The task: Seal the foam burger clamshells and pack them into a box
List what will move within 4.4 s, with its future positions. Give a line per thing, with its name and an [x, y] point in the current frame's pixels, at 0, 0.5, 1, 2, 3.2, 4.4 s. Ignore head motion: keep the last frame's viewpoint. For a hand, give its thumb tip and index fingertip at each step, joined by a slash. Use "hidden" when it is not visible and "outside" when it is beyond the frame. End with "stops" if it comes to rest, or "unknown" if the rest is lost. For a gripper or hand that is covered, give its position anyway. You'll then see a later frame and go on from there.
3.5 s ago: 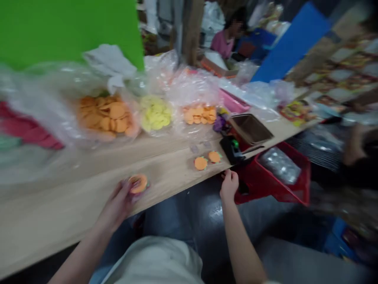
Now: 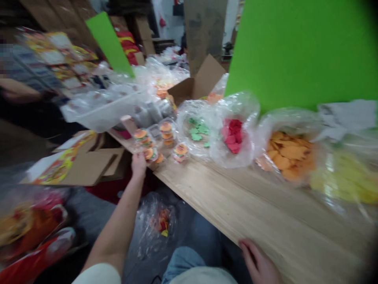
foam burger in clear clamshell: [149, 153] hidden hidden hidden [168, 162] [168, 162]
foam burger in clear clamshell: outside outside outside outside outside [281, 268]
right hand: [242, 247]/[237, 244] outside outside outside [294, 248]/[295, 268] [294, 246]/[291, 265]

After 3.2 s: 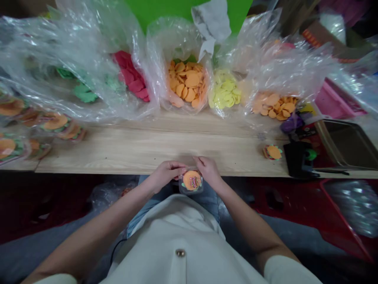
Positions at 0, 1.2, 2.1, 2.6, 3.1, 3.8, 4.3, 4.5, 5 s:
foam burger in clear clamshell: [191, 181] [184, 175] [176, 209] [174, 212] [183, 189] [178, 199] [173, 226] [172, 228] [178, 196]
left hand: [188, 171]/[190, 171] [185, 178]/[184, 163] [170, 195]/[173, 197] [176, 193]/[177, 198] [174, 199]/[172, 189] [169, 190]/[173, 186] [165, 219]/[170, 215] [165, 217]/[170, 216] [170, 184]/[172, 186]
right hand: [194, 157]/[197, 168] [190, 156]/[192, 168] [181, 187]/[185, 199] [180, 189]/[182, 200] [193, 172]/[191, 182] [182, 183]/[188, 191] [184, 222]/[189, 228] [183, 225]/[189, 232] [193, 200]/[195, 202]

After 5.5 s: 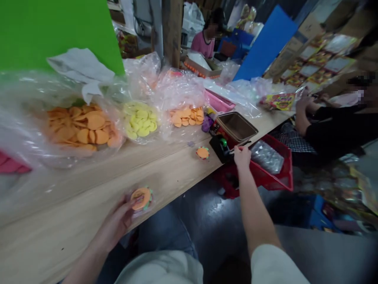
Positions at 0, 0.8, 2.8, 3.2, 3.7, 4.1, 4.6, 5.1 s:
foam burger in clear clamshell: [141, 199] [139, 197] [11, 234] stops
foam burger in clear clamshell: [203, 152] [203, 152] [193, 165] [143, 194] [142, 199] [140, 197] [138, 200] [136, 205]
left hand: [138, 203]/[138, 193] [135, 203]/[135, 193] [99, 227]/[95, 224] [126, 201]/[128, 202] [130, 196]/[127, 201] [136, 206]/[123, 197] [119, 211]/[119, 206] [114, 208]/[116, 213]
right hand: [230, 150]/[227, 153] [201, 181]/[200, 182] [182, 152]/[182, 151] [154, 175]/[151, 165] [153, 193]/[143, 183] [152, 194]/[143, 183] [151, 202]/[138, 191] [148, 205]/[142, 191]

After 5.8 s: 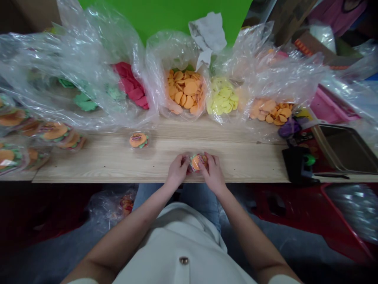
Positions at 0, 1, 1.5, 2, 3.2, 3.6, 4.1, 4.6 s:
foam burger in clear clamshell: [197, 162] [191, 190] [192, 178] [190, 169] [219, 155] [224, 157] [224, 157] [215, 155]
left hand: [190, 160]/[189, 159] [184, 175]/[185, 180] [195, 181]/[193, 166] [192, 171]/[186, 158] [219, 154]/[217, 148] [221, 157]/[221, 150] [223, 157]/[224, 151] [213, 154]/[212, 149]
right hand: [201, 164]/[205, 153] [193, 165]/[197, 177] [205, 162]/[202, 172] [205, 153]/[202, 164] [303, 175]/[293, 175] [315, 173]/[317, 174] [316, 182]/[316, 186] [231, 176]/[231, 167]

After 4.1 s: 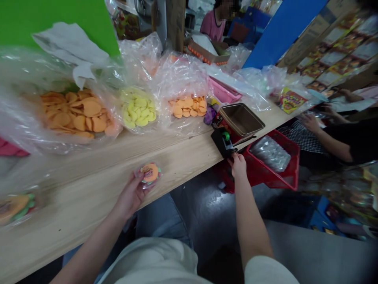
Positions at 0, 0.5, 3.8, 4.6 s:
foam burger in clear clamshell: [149, 174] [135, 177] [148, 178] [119, 156]
left hand: [146, 174]/[149, 166] [126, 181]/[130, 172] unknown
right hand: [235, 153]/[236, 156] [156, 192]/[157, 181] [145, 175]/[146, 168] [109, 171]/[120, 135]

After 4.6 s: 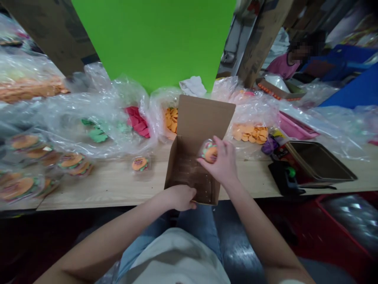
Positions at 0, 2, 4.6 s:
foam burger in clear clamshell: [71, 161] [71, 161] [193, 160]
cardboard box with lid: [195, 162] [208, 156] [208, 156]
left hand: [194, 206]/[192, 199] [49, 174]/[44, 166] [192, 165]/[189, 147]
right hand: [202, 159]/[216, 139] [173, 142]/[173, 132] [171, 222]/[167, 205]

